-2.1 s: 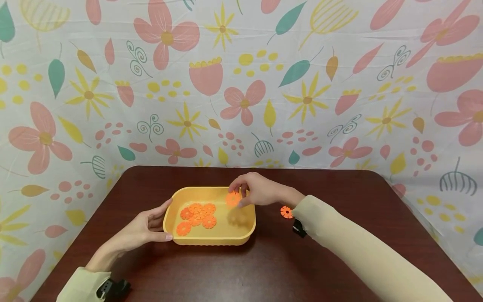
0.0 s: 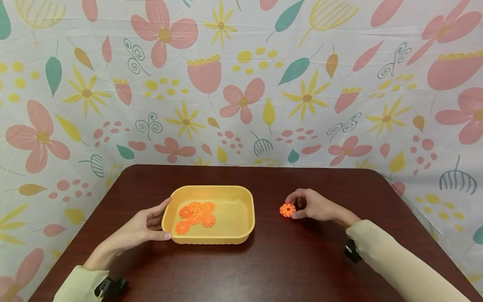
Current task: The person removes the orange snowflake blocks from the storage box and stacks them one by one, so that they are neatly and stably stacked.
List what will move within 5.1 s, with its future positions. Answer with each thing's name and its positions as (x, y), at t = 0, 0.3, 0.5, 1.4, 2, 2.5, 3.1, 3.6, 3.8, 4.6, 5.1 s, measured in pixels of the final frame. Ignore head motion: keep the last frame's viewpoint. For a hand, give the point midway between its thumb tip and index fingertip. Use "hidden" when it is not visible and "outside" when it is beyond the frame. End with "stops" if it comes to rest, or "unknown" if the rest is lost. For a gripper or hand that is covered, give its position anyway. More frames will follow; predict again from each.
right hand: (297, 210) (296, 210) (295, 210) (295, 212) (295, 211) (286, 207) (252, 202) (227, 206) (218, 210) (217, 224) (218, 223)

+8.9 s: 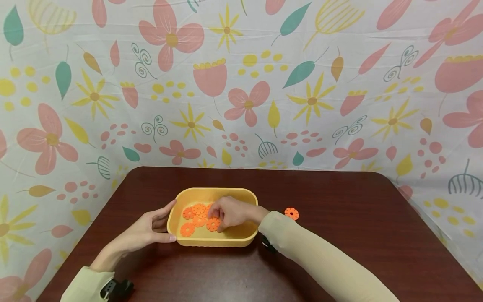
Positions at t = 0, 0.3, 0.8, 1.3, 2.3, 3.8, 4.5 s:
orange snowflake block: (214, 224) (213, 225) (213, 222) (212, 224) (222, 211) (297, 211) (293, 213)
right hand: (222, 226) (221, 227) (221, 224) (220, 226) (229, 213) (304, 211) (301, 213)

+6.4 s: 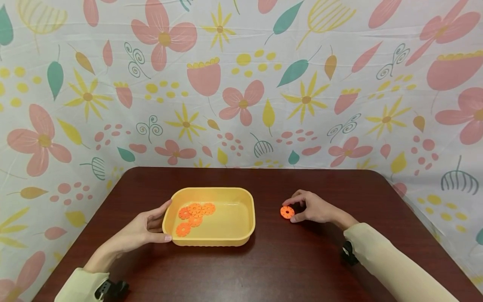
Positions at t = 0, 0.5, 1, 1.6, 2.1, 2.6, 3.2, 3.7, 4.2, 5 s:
right hand: (294, 213) (294, 213) (294, 209) (267, 199) (238, 205) (220, 211) (216, 213) (214, 214) (218, 214) (220, 218)

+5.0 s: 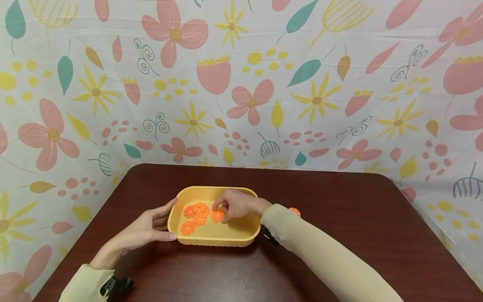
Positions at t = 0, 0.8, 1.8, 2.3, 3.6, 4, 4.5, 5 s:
orange snowflake block: (218, 216) (217, 216) (215, 220) (218, 213) (290, 202) (297, 210) stops
right hand: (226, 218) (225, 218) (223, 222) (226, 214) (297, 204) (304, 211) stops

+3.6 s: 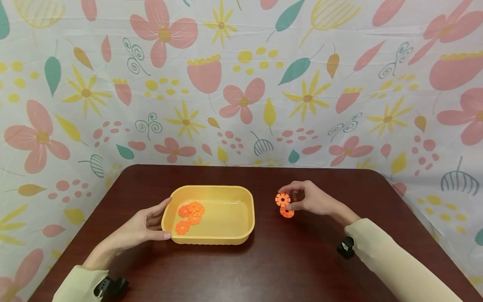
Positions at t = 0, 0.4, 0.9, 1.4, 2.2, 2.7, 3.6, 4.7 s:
orange snowflake block: (283, 200) (290, 208) (289, 209) (288, 210) stops
right hand: (290, 201) (297, 208) (297, 210) (296, 210) (295, 211) (295, 212) (293, 213) (276, 198)

